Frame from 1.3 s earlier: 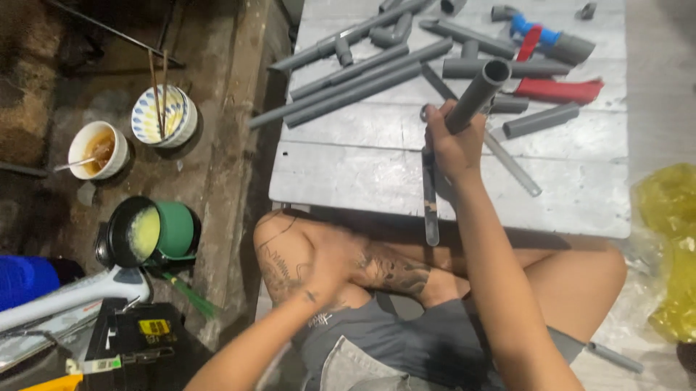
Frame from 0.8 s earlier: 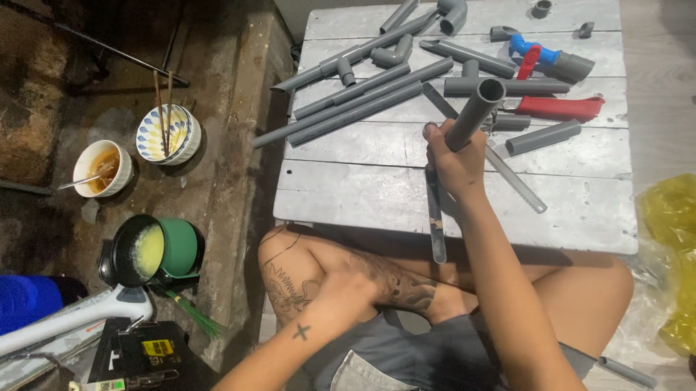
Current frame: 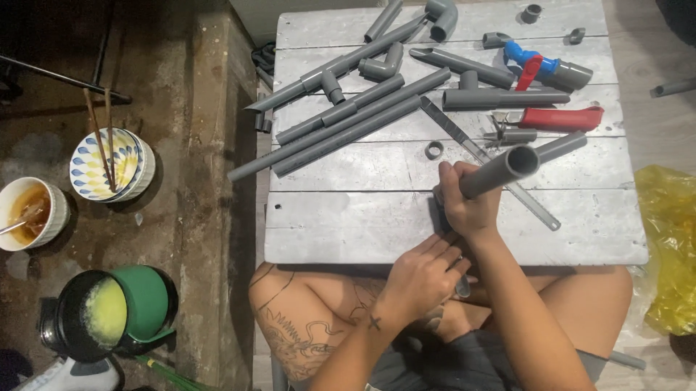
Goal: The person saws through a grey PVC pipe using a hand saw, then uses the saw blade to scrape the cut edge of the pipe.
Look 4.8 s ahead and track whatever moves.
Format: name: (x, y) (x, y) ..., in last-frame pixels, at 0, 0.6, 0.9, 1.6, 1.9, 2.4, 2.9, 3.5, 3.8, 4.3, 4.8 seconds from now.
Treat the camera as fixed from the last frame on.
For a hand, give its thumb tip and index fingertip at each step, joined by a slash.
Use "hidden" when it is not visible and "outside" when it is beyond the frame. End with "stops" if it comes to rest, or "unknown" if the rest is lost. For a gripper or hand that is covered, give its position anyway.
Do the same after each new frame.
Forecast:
long grey PVC pipe: (485, 179) (476, 171) (483, 176) (476, 182) (472, 177) (461, 172) (570, 185) (591, 217) (577, 211) (563, 205) (560, 206)
short dark flat file: (454, 261) (456, 265) (455, 259) (452, 245) (451, 245) (456, 247) (452, 224) stops
left hand: (463, 269)/(467, 259) (463, 269)/(468, 265) (463, 256)/(467, 259) (454, 236)/(457, 251) (459, 237)/(460, 248) (471, 253)/(469, 253) (445, 250)/(464, 243) (512, 254)/(523, 256) (466, 247)/(475, 247) (422, 223)/(431, 194) (455, 245)/(460, 244)
right hand: (442, 160)/(444, 198) (440, 152)/(443, 190) (446, 162)/(449, 194) (436, 164)/(445, 194) (434, 162)/(451, 195) (429, 155)/(442, 184) (567, 161)/(557, 203) (598, 196)/(586, 217) (577, 195)/(564, 216) (562, 188)/(550, 205) (549, 191)/(536, 210)

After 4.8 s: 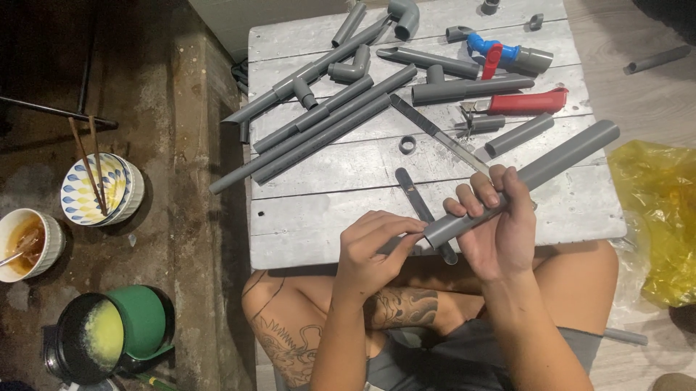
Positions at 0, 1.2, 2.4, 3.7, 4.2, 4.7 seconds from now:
long grey PVC pipe: (522, 182) (546, 184) (472, 189) (497, 228) (492, 243) (484, 218)
left hand: (423, 230)/(426, 229) (390, 222)/(395, 223) (441, 232)/(420, 184) (446, 262)/(427, 184) stops
right hand: (510, 170)/(501, 189) (507, 183)/(511, 203) (426, 173)/(442, 209) (446, 203)/(464, 239) (443, 214)/(463, 247) (437, 201)/(457, 235)

